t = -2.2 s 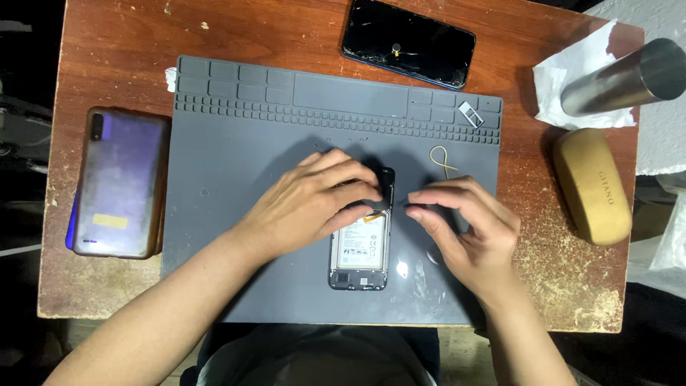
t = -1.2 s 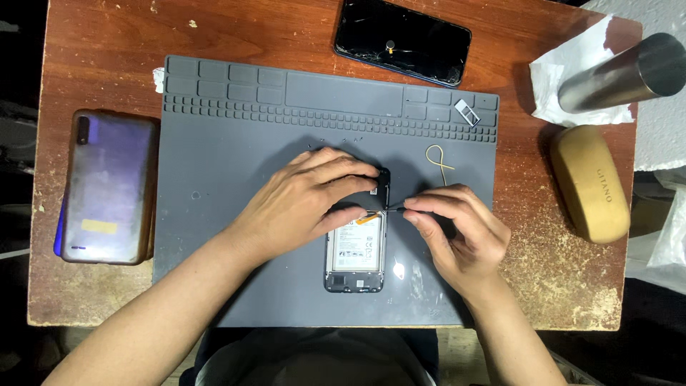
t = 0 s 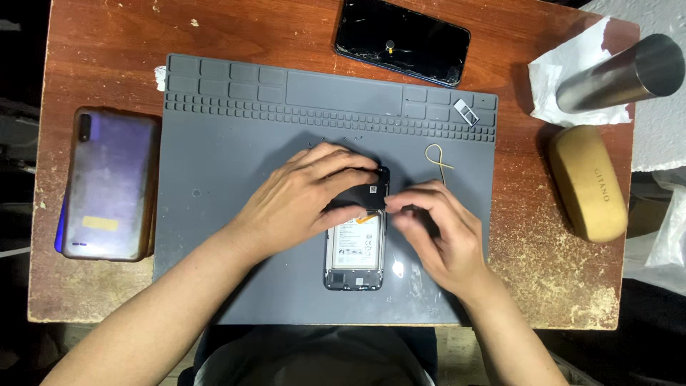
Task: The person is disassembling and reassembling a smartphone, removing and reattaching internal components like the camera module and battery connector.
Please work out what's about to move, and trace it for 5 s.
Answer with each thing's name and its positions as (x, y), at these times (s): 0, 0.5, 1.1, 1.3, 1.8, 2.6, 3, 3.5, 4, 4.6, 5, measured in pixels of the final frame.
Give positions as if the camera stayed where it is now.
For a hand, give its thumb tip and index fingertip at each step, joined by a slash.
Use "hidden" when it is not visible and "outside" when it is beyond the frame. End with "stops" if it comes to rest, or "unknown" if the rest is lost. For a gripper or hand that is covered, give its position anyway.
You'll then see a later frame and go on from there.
small black screwdriver: (405, 210) (405, 211) (404, 207) (407, 211) (400, 215) (407, 207) (409, 202) (407, 205) (422, 206) (436, 204) (435, 205)
left hand: (366, 212)/(368, 183) (366, 213)/(367, 181) (366, 212)/(367, 181) (366, 212)/(366, 182) (363, 212)/(367, 182) (361, 211)/(364, 175) (363, 212)/(365, 179) (372, 213)/(370, 205) (382, 206)/(373, 206) (385, 205)/(368, 196) (376, 199)/(362, 197)
right hand: (405, 206)/(389, 196) (412, 205)/(393, 200) (396, 209)/(383, 192) (407, 207)/(388, 195) (387, 218)/(385, 201) (408, 207)/(393, 194) (411, 203)/(396, 178) (409, 205)/(396, 189) (425, 203)/(413, 187) (436, 203)/(421, 189) (436, 203)/(422, 189)

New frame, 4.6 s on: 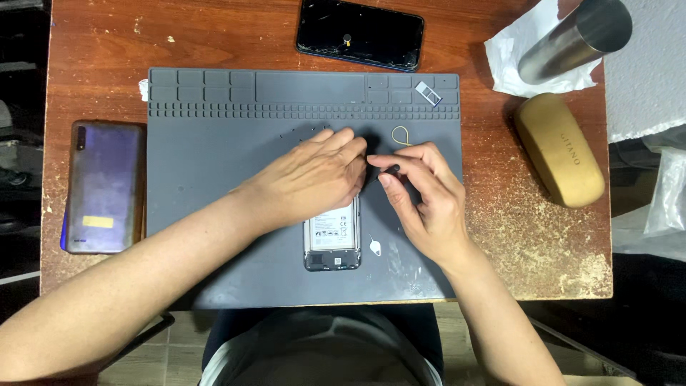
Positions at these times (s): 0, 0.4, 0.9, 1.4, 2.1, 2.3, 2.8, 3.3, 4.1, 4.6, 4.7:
small black screwdriver: (389, 172) (389, 172) (385, 172) (384, 164) (351, 136) (337, 146) (333, 144) (332, 146) (326, 145) stops
left hand: (359, 186)/(343, 180) (345, 179)/(332, 178) (286, 120)/(277, 120) (288, 125)/(282, 126) (310, 149)/(314, 137) (309, 153)/(311, 144) (310, 157)/(310, 150) stops
right hand: (389, 170)/(374, 158) (389, 170)/(375, 158) (382, 174)/(373, 160) (382, 165)/(376, 151) (343, 142)/(340, 133) (336, 147)/(334, 139) (330, 146)/(326, 140) (329, 150)/(324, 141) (332, 147)/(316, 134) (329, 145)/(317, 141) (330, 148)/(318, 145)

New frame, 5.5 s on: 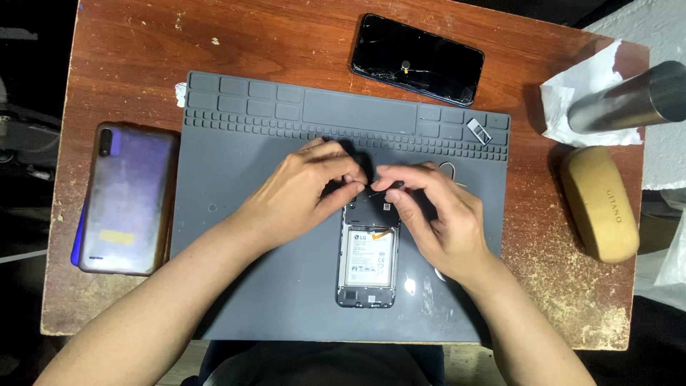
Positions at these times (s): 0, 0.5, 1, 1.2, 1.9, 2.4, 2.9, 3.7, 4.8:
small black screwdriver: (390, 188) (384, 196) (426, 184) (427, 180) (425, 189) (423, 196) stops
left hand: (360, 186)/(359, 188) (360, 192)/(364, 187) (360, 188)/(364, 187) (360, 187)/(364, 185) (358, 236)/(367, 187) stops
right hand: (391, 193)/(383, 170) (385, 202)/(373, 186) (425, 180)/(413, 170) (428, 176)/(411, 175) (424, 184)/(417, 174) (425, 195)/(420, 187) (417, 207)/(414, 190) (424, 202)/(404, 185) (416, 207)/(409, 182)

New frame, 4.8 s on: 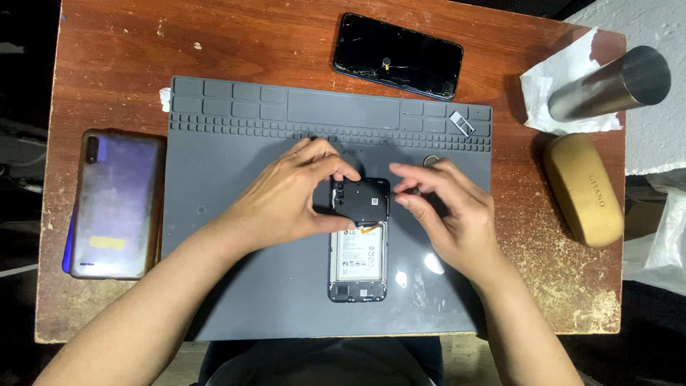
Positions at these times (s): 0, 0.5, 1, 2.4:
black plastic motherboard cover: (360, 199) (361, 200) (360, 200) (334, 174)
left hand: (348, 228)/(355, 184) (348, 226)/(356, 183) (350, 226)/(357, 181) (325, 203)/(325, 164)
right hand: (401, 199)/(393, 174) (411, 190)/(401, 178) (421, 187)/(402, 175) (410, 168)/(375, 167)

